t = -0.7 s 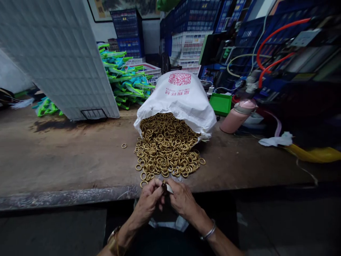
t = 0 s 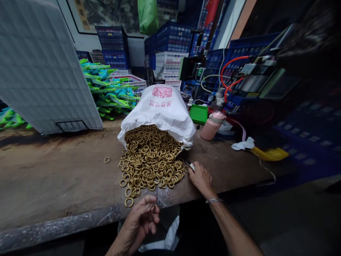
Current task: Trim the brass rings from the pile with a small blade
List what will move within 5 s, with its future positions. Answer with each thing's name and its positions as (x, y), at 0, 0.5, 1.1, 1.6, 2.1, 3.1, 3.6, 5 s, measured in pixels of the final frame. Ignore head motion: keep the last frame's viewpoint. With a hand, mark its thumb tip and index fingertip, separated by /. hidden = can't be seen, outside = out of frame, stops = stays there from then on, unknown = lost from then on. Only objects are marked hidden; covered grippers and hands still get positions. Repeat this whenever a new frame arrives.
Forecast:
small blade with white handle: (191, 166) (184, 176) (158, 195) (157, 197) (147, 199) (129, 203) (136, 202) (144, 211)
brass ring: hidden hidden (148, 201) (146, 203) (142, 205) (98, 244) hidden hidden
brass ring: (129, 202) (129, 202) (129, 202) (129, 202) (129, 202) (129, 205) (129, 206) (135, 212)
left hand: (153, 205)/(155, 202) (152, 199)/(152, 201) (147, 203)/(149, 209) (144, 203)/(146, 211) (143, 203)/(143, 209) (105, 220)/(110, 216) (118, 209)/(122, 206) (136, 212)/(137, 221)
right hand: (191, 168)/(193, 168) (184, 177)/(181, 174) (151, 194)/(153, 204) (150, 196)/(151, 203) unknown

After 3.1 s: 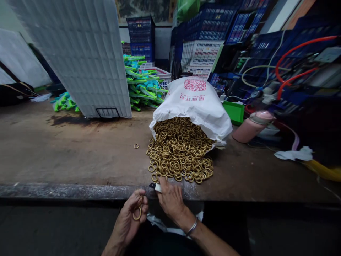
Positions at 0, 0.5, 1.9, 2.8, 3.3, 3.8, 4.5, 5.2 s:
small blade with white handle: (156, 187) (165, 187) (172, 197) (149, 183) (170, 184) (176, 188) (177, 194) (167, 186)
brass ring: (157, 188) (157, 190) (167, 196) (132, 197) hidden hidden hidden hidden
brass ring: (155, 178) (155, 178) (155, 178) (159, 183) (161, 187) (166, 190) (170, 192) (160, 209)
bunch of brass rings: hidden hidden hidden (131, 207) hidden hidden hidden (157, 224)
left hand: (140, 195)/(143, 193) (151, 189)/(152, 188) (168, 196)/(167, 204) (135, 191)/(137, 190) (156, 187)/(157, 184) (169, 195)/(169, 200) (171, 192)/(170, 198) (163, 204)/(167, 215)
right hand: (160, 190)/(159, 184) (165, 189)/(161, 188) (175, 202)/(168, 202) (157, 181)/(154, 180) (162, 185)/(165, 190) (167, 188)/(171, 195) (177, 194)/(174, 198) (170, 189)/(163, 180)

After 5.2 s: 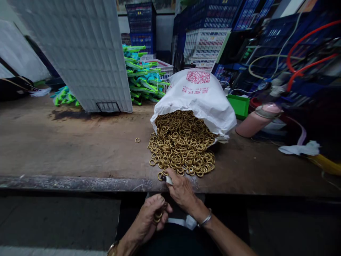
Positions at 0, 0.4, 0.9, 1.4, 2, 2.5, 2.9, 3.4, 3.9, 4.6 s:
small blade with white handle: (168, 179) (160, 178) (177, 177) (178, 179) (173, 186) (171, 188) (171, 175) (171, 176) (179, 185) (179, 181)
brass ring: (160, 176) (163, 178) (166, 180) (169, 182) (167, 184) (165, 186) (165, 195) hidden hidden hidden
brass ring: hidden hidden (165, 174) (165, 174) (165, 174) (165, 174) (165, 174) (165, 177) (168, 185) (169, 183)
bunch of brass rings: (158, 215) (152, 209) (156, 189) hidden hidden hidden (157, 211) (152, 199) (156, 189) hidden
left hand: (164, 197)/(168, 207) (157, 190)/(158, 196) (166, 182)/(167, 186) (169, 184)/(169, 194) (168, 183)/(166, 192) (168, 186)/(166, 194) (162, 192)/(165, 204) (157, 183)/(158, 187) (167, 183)/(167, 189) (166, 183)/(168, 190)
right hand: (171, 182)/(164, 174) (166, 181)/(162, 174) (168, 177)/(170, 181) (170, 177)/(173, 184) (176, 190)/(171, 190) (175, 192)/(170, 189) (175, 179)/(172, 177) (173, 177)/(170, 176) (172, 183)/(172, 186) (174, 179)/(173, 185)

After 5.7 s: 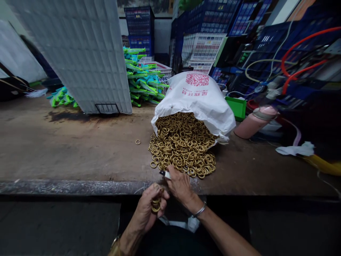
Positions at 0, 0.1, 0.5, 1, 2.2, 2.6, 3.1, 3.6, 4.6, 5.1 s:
small blade with white handle: (166, 174) (166, 175) (178, 175) (180, 179) (173, 187) (177, 183) (168, 190) (167, 178) (183, 167) (186, 168)
bunch of brass rings: (156, 205) (155, 204) (155, 197) (160, 192) hidden hidden hidden (156, 210) hidden hidden
brass ring: hidden hidden hidden (170, 183) (168, 184) (168, 185) (161, 190) (161, 191) hidden hidden
left hand: (160, 186)/(163, 192) (159, 186)/(161, 187) (161, 180)/(161, 184) (170, 185)/(171, 189) (168, 184)/(167, 191) (168, 188)/(168, 195) (165, 191)/(164, 198) (160, 190)/(165, 196) (168, 180)/(173, 174) (174, 185)/(177, 183)
right hand: (171, 176)/(168, 174) (171, 177)/(168, 175) (172, 174)/(171, 179) (172, 177)/(174, 188) (178, 191)/(171, 188) (181, 188)/(174, 184) (177, 191)/(171, 187) (172, 180)/(168, 177) (176, 172)/(178, 174) (179, 174)/(181, 176)

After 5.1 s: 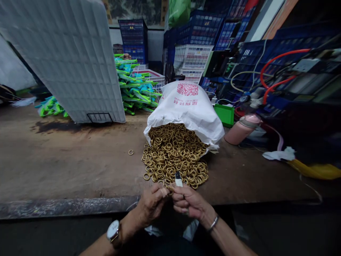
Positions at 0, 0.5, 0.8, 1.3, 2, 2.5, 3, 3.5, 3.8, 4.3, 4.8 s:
small blade with white handle: (178, 180) (178, 185) (178, 183) (177, 187) (178, 183) (173, 181) (172, 180) (186, 178) (188, 184) (182, 191) (178, 193)
bunch of brass rings: hidden (156, 192) (157, 196) (159, 203) (162, 214) (160, 230) hidden hidden hidden hidden hidden
brass ring: (169, 190) (169, 185) (169, 187) (169, 190) (175, 204) hidden hidden hidden hidden hidden hidden
brass ring: hidden hidden hidden hidden hidden hidden hidden hidden (177, 187) (172, 202) (169, 200)
left hand: (166, 199)/(170, 196) (168, 190)/(169, 192) (169, 190)/(168, 192) (168, 191)/(167, 196) (175, 205)/(173, 210) (167, 215)/(166, 222) unknown
right hand: (172, 188)/(174, 189) (170, 183)/(169, 183) (169, 182)/(169, 188) (172, 186)/(171, 190) (183, 189)/(178, 186) (176, 182)/(173, 180) (177, 182)/(173, 179) (178, 175)/(177, 179) (176, 185)/(178, 190) (172, 196)/(176, 201) (169, 194)/(172, 203)

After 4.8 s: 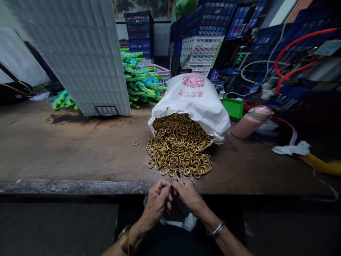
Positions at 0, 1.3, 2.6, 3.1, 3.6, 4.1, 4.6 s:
small blade with white handle: (180, 179) (179, 177) (174, 176) (173, 177) (174, 174) (174, 174) (168, 183)
brass ring: (171, 185) (172, 192) hidden hidden hidden hidden hidden
left hand: (171, 185)/(171, 192) (170, 194)/(171, 201) (167, 180)/(166, 179) (167, 182)/(169, 185) (163, 178)/(165, 188) (163, 179)/(165, 191) (163, 179)/(163, 188)
right hand: (171, 180)/(174, 189) (183, 180)/(177, 177) (167, 175)/(172, 184) (166, 174)/(169, 181) (165, 173)/(167, 179) (166, 172)/(167, 180) (172, 187)/(167, 187)

